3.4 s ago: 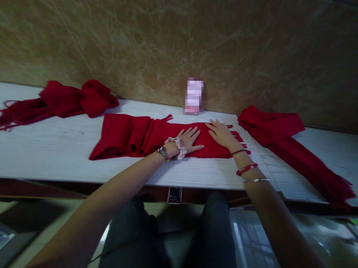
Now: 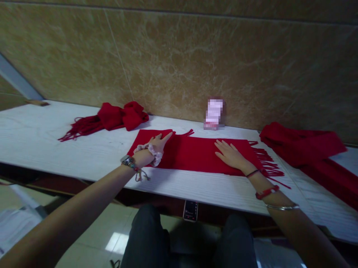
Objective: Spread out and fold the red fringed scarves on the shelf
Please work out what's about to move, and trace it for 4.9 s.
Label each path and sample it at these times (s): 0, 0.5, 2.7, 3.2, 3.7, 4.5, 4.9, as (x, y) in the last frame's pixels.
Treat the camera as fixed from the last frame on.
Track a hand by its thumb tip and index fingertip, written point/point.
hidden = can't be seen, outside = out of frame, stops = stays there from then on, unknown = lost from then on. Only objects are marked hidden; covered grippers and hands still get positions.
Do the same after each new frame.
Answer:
red fringed scarf: (187, 153) (173, 151) (171, 152) (170, 145) (173, 148) (176, 151) (176, 151)
left hand: (164, 146)/(165, 140) (122, 132)/(121, 120) (78, 122)/(74, 116) (180, 165)/(179, 144) unknown
right hand: (216, 153)/(214, 144) (217, 152)/(215, 144) (199, 156)/(198, 146) (200, 156)/(199, 146) (200, 156)/(199, 146) (178, 156)/(185, 142) (196, 157)/(201, 146)

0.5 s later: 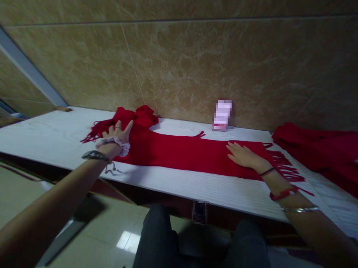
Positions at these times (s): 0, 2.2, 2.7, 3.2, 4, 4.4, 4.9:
left hand: (135, 134)/(134, 122) (98, 125)/(94, 120) (189, 165)/(188, 145) unknown
right hand: (226, 153)/(224, 145) (208, 158)/(207, 147) (209, 157)/(207, 147) (209, 157)/(207, 147) (188, 157)/(194, 143) (205, 158)/(210, 147) (213, 153)/(212, 144)

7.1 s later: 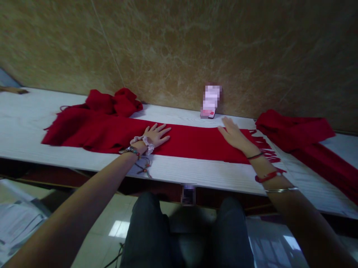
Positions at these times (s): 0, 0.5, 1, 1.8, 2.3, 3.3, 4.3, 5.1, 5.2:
left hand: (168, 137)/(170, 129) (168, 136)/(170, 129) (169, 136)/(172, 129) (171, 130)/(173, 123) (155, 143)/(160, 135) (161, 138)/(165, 130) (168, 139)/(171, 131) (168, 135)/(171, 128) (168, 135)/(171, 128)
right hand: (218, 129)/(220, 121) (207, 148)/(207, 138) (184, 150)/(184, 138) (180, 164)/(171, 158) (168, 157)/(162, 148) (170, 156)/(172, 137) (178, 143)/(183, 131) (177, 160)/(177, 144) (178, 153)/(179, 139)

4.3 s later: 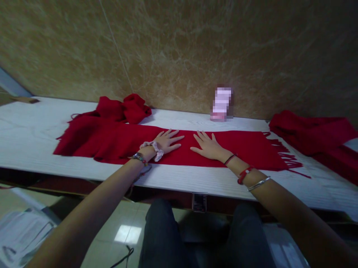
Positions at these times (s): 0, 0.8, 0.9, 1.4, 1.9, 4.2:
red fringed scarf: (181, 148) (181, 148) (181, 148) (181, 148) (176, 146) (194, 146)
left hand: (179, 144)/(181, 136) (179, 139)/(181, 132) (179, 139)/(180, 132) (178, 136)/(178, 131) (177, 130)/(179, 130) (256, 130)/(253, 124)
right hand: (190, 148)/(194, 135) (192, 166)/(190, 149) (193, 159)/(191, 144) (180, 168)/(175, 162) (179, 162)/(178, 164) (285, 163)/(274, 156)

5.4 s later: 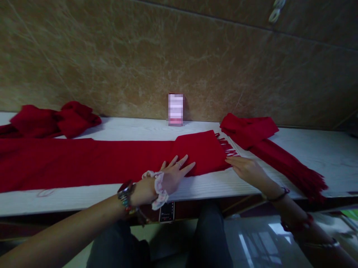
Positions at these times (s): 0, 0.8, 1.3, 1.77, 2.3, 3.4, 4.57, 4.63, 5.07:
red fringed scarf: (131, 161) (134, 157) (133, 157) (131, 157) (122, 160) stops
left hand: (180, 179)/(194, 166) (199, 160)/(197, 146) (192, 166)/(195, 165) (191, 171)/(197, 167) (193, 149)/(190, 139) (167, 150)/(169, 142) (91, 151)/(98, 143) (89, 151)/(96, 143) (131, 156)/(135, 146)
right hand: (234, 166)/(224, 163) (219, 146)/(218, 135) (225, 152)/(221, 141) (221, 149)/(218, 138) (210, 143)/(207, 137) (188, 149)/(187, 141) (151, 157)/(152, 147) stops

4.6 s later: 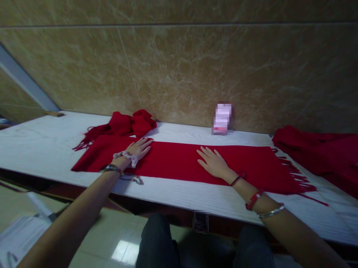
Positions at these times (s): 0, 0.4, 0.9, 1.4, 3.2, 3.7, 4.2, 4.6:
red fringed scarf: (182, 162) (182, 162) (182, 162) (182, 162) (182, 162) (173, 159) (177, 155) (207, 156)
left hand: (149, 147)/(152, 141) (180, 156)/(182, 148) (175, 155)/(177, 147) (174, 155)/(176, 147) unknown
right hand: (199, 161)/(197, 151) (200, 160)/(198, 151) (186, 167)/(186, 154) (249, 162)/(244, 153) (184, 181)/(181, 176) (176, 174)/(175, 174) (180, 167)/(180, 168) (261, 157)/(253, 159)

